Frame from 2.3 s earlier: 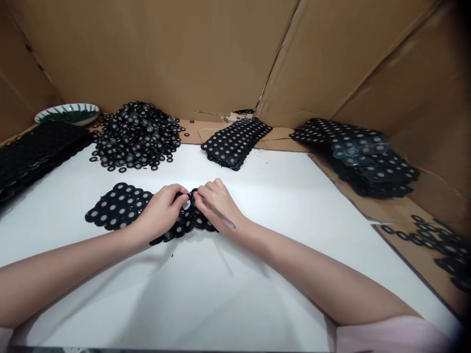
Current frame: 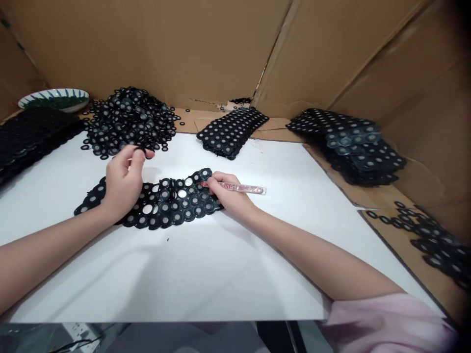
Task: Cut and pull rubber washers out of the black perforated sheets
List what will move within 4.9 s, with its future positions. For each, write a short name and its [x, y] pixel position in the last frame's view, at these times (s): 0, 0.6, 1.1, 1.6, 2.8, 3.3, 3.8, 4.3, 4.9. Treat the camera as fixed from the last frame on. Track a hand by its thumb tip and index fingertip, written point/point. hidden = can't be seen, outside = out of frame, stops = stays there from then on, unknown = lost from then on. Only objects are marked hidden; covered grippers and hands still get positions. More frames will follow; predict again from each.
black perforated rubber sheet: [149, 204] [142, 193] [142, 193] [142, 193] [139, 191] [143, 191] stops
pink craft knife: [235, 187] [212, 245] [366, 193] [410, 182] [219, 174] [218, 176] [221, 182] [216, 185] [216, 186]
black rubber washer: [140, 151] [190, 201] hidden hidden hidden hidden hidden hidden hidden
left hand: [146, 152]/[158, 156] [188, 206]/[183, 209] [176, 223]/[176, 218] [164, 210]/[174, 210] [173, 192]/[172, 200] [174, 195]/[187, 193] [171, 200]/[182, 200] [170, 212]/[174, 213] [176, 214]/[165, 219]
right hand: [210, 179]/[210, 191] [193, 208]/[184, 207] [371, 189]/[378, 193] [410, 180]/[398, 191] [198, 182]/[203, 183] [195, 189]/[201, 188] [201, 189]/[209, 187] [195, 197]/[204, 195] [196, 194]/[203, 192]

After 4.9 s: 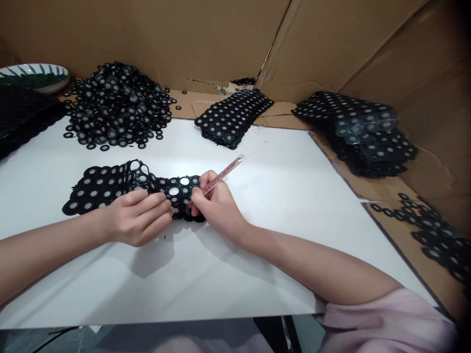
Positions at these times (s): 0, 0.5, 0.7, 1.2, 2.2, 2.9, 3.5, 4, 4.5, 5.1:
black perforated rubber sheet: [135, 188] [131, 191] [131, 191] [128, 202] [133, 199] [133, 199] [135, 191] [125, 190] stops
pink craft knife: [216, 180] [212, 178] [209, 182] [207, 184] [232, 182] [259, 194] [428, 210] [404, 228] [301, 210] [224, 205]
black rubber washer: hidden hidden hidden [149, 184] [152, 163] [204, 178] hidden hidden hidden hidden
left hand: [172, 211]/[161, 216] [173, 207]/[180, 208] [170, 214]/[175, 214] [153, 192]/[154, 196] [156, 162]/[152, 163] [211, 179]/[207, 183] [113, 183]/[112, 170] [89, 157]/[87, 150] [175, 183]/[180, 176] [180, 185]/[175, 180]
right hand: [194, 189]/[201, 187] [189, 193]/[195, 192] [187, 196]/[194, 195] [187, 199]/[192, 198] [202, 177]/[209, 181] [208, 178]/[212, 178] [412, 195]/[426, 185] [389, 221]/[408, 218] [258, 191]/[243, 193] [206, 201]/[205, 198]

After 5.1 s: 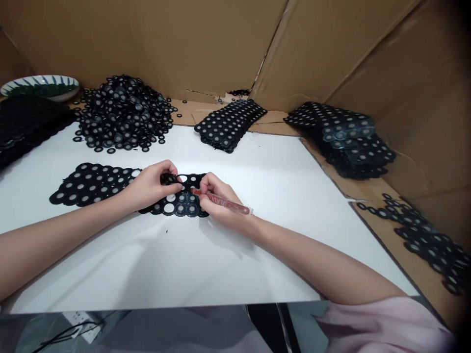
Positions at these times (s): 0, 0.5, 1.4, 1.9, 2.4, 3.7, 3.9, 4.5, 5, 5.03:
pink craft knife: [221, 201] [212, 201] [225, 201] [222, 214] [226, 202] [225, 212] [223, 213] stops
left hand: [181, 184]/[176, 179] [179, 187]/[177, 176] [177, 195]/[177, 186] [178, 200]/[176, 189] [178, 199]/[177, 185] [177, 199]/[186, 181] stops
right hand: [205, 198]/[204, 194] [197, 195]/[197, 192] [205, 204]/[210, 198] [201, 211]/[204, 208] [204, 204]/[212, 198] [198, 207]/[210, 206] [196, 210]/[207, 208] [195, 210]/[206, 208] [197, 213]/[205, 210] [198, 213]/[205, 210]

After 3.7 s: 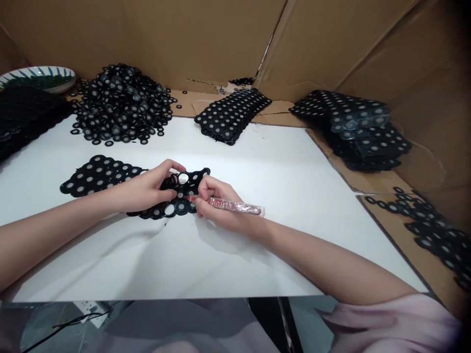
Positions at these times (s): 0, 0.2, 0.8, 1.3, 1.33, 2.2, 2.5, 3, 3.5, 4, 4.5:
black perforated rubber sheet: [135, 186] [135, 186] [134, 187] [135, 187] [134, 187] [134, 187] [134, 186] [136, 187] [135, 194] [136, 196] [135, 199]
pink craft knife: [226, 205] [224, 206] [225, 207] [223, 208] [223, 208] [224, 210] [230, 204] [228, 213] [224, 229] [232, 206] [234, 208]
left hand: [177, 192]/[186, 173] [177, 192]/[186, 173] [178, 192]/[186, 172] [178, 192]/[186, 172] [178, 192]/[186, 172] [177, 192]/[185, 171] [178, 188]/[185, 171] [178, 204]/[187, 174] [179, 200]/[181, 167] [184, 199]/[182, 192] [181, 198]/[185, 178]
right hand: [198, 200]/[210, 198] [195, 202]/[207, 201] [195, 202]/[206, 201] [197, 206]/[205, 203] [197, 206]/[205, 203] [198, 205]/[207, 203] [204, 209]/[212, 203] [202, 212]/[208, 210] [197, 211]/[202, 215] [198, 205]/[211, 205] [199, 202]/[214, 203]

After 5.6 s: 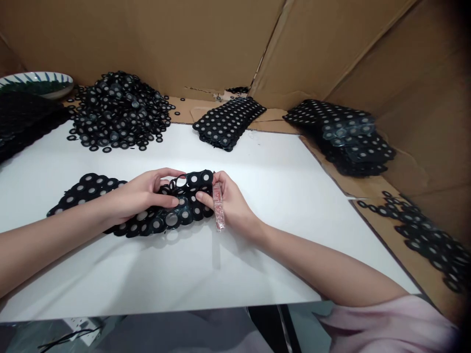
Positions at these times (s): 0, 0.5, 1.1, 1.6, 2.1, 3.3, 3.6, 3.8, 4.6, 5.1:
black perforated rubber sheet: [132, 207] [137, 207] [145, 198] [141, 195] [142, 200] [150, 202] [151, 201] [154, 200] [151, 199] [142, 202]
pink craft knife: [219, 204] [221, 207] [228, 203] [239, 254] hidden [250, 206] [281, 196] [269, 201] [253, 209] [246, 201]
black rubber washer: hidden hidden [151, 163] [202, 232] hidden hidden hidden hidden hidden hidden
black rubber washer: hidden hidden hidden hidden [217, 182] [217, 177] [214, 177] [213, 175] [212, 179] [206, 178]
left hand: [183, 201]/[189, 177] [185, 200]/[188, 182] [153, 164]/[158, 164] [189, 234]/[189, 236] [185, 197]/[187, 177] [221, 180]/[214, 185] [218, 181]/[210, 187] [218, 179]/[210, 186] [216, 188]/[208, 192] [212, 186]/[206, 189]
right hand: [198, 193]/[213, 187] [198, 193]/[213, 186] [204, 188]/[217, 187] [206, 232]/[211, 221] unknown

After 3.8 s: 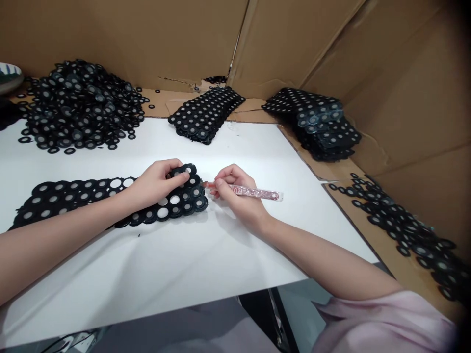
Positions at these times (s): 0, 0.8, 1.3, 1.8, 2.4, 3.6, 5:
black perforated rubber sheet: [116, 202] [114, 201] [104, 205] [108, 207] [110, 204] [111, 201] [113, 201]
pink craft knife: [243, 191] [229, 201] [222, 193] [210, 199] hidden [235, 198] [231, 204]
left hand: [192, 173]/[185, 181] [192, 183]/[185, 187] [187, 181]/[184, 184] [184, 183]/[189, 187] [178, 177]/[187, 178] [165, 167]/[176, 166] [178, 194]/[178, 182]
right hand: [216, 179]/[219, 182] [206, 191]/[212, 199] [202, 181]/[211, 190] [195, 194]/[188, 191] unknown

